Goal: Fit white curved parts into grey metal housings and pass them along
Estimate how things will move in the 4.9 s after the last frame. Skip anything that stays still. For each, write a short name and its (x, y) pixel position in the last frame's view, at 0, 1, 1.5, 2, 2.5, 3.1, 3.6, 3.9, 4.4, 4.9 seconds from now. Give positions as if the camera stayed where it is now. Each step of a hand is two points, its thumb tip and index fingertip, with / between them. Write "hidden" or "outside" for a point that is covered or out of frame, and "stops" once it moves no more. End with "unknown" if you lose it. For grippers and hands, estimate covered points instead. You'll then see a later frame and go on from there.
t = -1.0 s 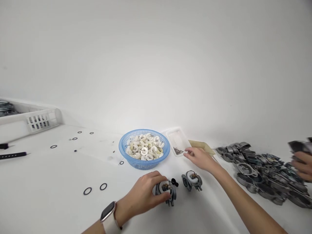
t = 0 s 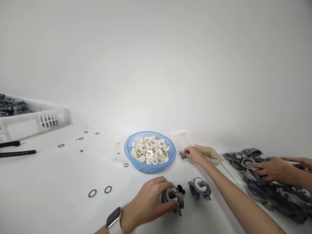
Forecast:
grey metal housing with white insert: (173, 198) (178, 197) (180, 198) stops
small metal pin: (184, 154) (178, 186) (179, 188) (177, 187) (178, 188) hidden hidden hidden hidden hidden
left hand: (176, 202)/(177, 191) (176, 199)/(176, 189) (178, 200)/(177, 190) (178, 199)/(179, 190) (179, 198)/(178, 189) (179, 199)/(175, 190) (178, 198)/(173, 190) stops
right hand: (182, 153)/(184, 153) (181, 185)/(177, 187) (180, 183)/(175, 179) (177, 184)/(173, 177) (177, 182)/(176, 182) (182, 201)/(175, 183) (180, 196)/(176, 188) (181, 195)/(178, 190) (181, 196)/(178, 195) (181, 198)/(178, 191)

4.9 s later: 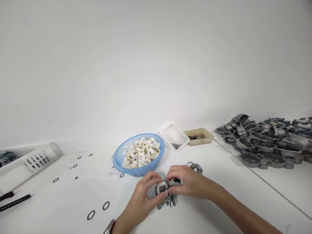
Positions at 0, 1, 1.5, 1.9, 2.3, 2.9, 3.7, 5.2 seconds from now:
grey metal housing with white insert: (164, 192) (165, 191) (232, 177) outside outside outside hidden hidden
grey metal housing with white insert: (195, 168) (195, 168) (195, 168) (195, 168) (195, 168) (188, 186) (180, 191) (176, 193)
left hand: (166, 191)/(166, 185) (150, 176)/(154, 181) (154, 187)/(156, 179) (157, 192)/(159, 183) (162, 192)/(163, 186) (165, 198)/(167, 189) (174, 202)/(170, 192) (173, 199)/(174, 185)
right hand: (169, 192)/(167, 186) (164, 211)/(153, 178) (227, 178)/(223, 158) outside (251, 169)/(245, 153) (193, 201)/(180, 180) (171, 147)/(172, 144) (179, 176)/(181, 176)

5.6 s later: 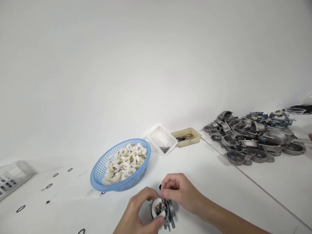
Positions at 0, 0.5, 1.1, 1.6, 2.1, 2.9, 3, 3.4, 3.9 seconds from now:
left hand: (156, 217)/(158, 202) (159, 216)/(159, 203) (158, 215)/(159, 201) (160, 214)/(159, 201) (161, 214)/(160, 203) (162, 215)/(159, 204) (162, 215)/(159, 203) (161, 213)/(159, 202) (162, 215)/(159, 204)
right hand: (160, 192)/(161, 193) (160, 192)/(162, 193) (159, 192)/(161, 194) (159, 192)/(161, 193) (163, 192)/(162, 194) (167, 213)/(160, 195) (167, 215)/(159, 196) (166, 213)/(161, 198) (167, 216)/(160, 200)

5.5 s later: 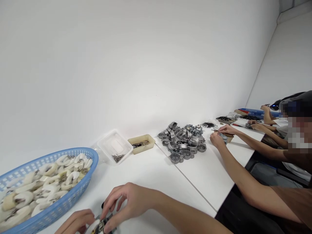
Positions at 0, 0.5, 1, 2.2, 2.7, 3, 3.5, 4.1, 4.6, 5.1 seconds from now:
grey metal housing with white insert: (101, 227) (168, 188) (206, 167) (206, 164) (206, 164) (206, 164) hidden hidden hidden hidden
small black plastic piece: (104, 205) (104, 205) (104, 205) (114, 196) (114, 193) (118, 206) (114, 209) (119, 210) (116, 213) (117, 211)

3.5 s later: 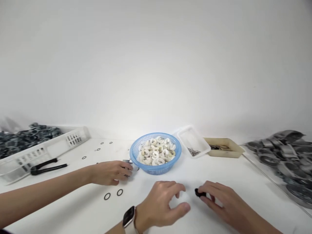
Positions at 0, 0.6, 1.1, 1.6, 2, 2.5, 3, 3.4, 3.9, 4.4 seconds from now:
grey metal housing with white insert: (128, 166) (131, 171) (128, 169) (154, 205) (173, 206) (163, 202) stops
left hand: (188, 204)/(186, 194) (136, 172)/(131, 173) (127, 170)/(122, 162) (144, 214)/(151, 186) (173, 223)/(177, 187) (174, 225)/(175, 189) (177, 212)/(174, 197) (178, 219)/(177, 195) (176, 226)/(175, 191) (172, 208)/(169, 192)
right hand: (201, 195)/(197, 197) (204, 198)/(200, 202) (205, 196)/(200, 198) (202, 194)/(198, 193) (203, 185)/(202, 184) (161, 152)/(159, 152) (157, 151)/(158, 148) (183, 137)/(184, 134) (188, 149)/(189, 146) (187, 147)/(188, 147)

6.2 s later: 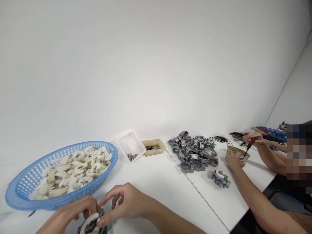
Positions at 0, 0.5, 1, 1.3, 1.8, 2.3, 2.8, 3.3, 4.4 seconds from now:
grey metal housing with white insert: (94, 225) (94, 221) (92, 229) (90, 233) stops
right hand: outside/(98, 206) (94, 233)/(96, 207) outside/(97, 214) (95, 231)/(99, 217) (96, 228)/(102, 218) outside/(98, 219) (96, 233)/(97, 219) (96, 233)/(98, 219) (100, 231)/(98, 216)

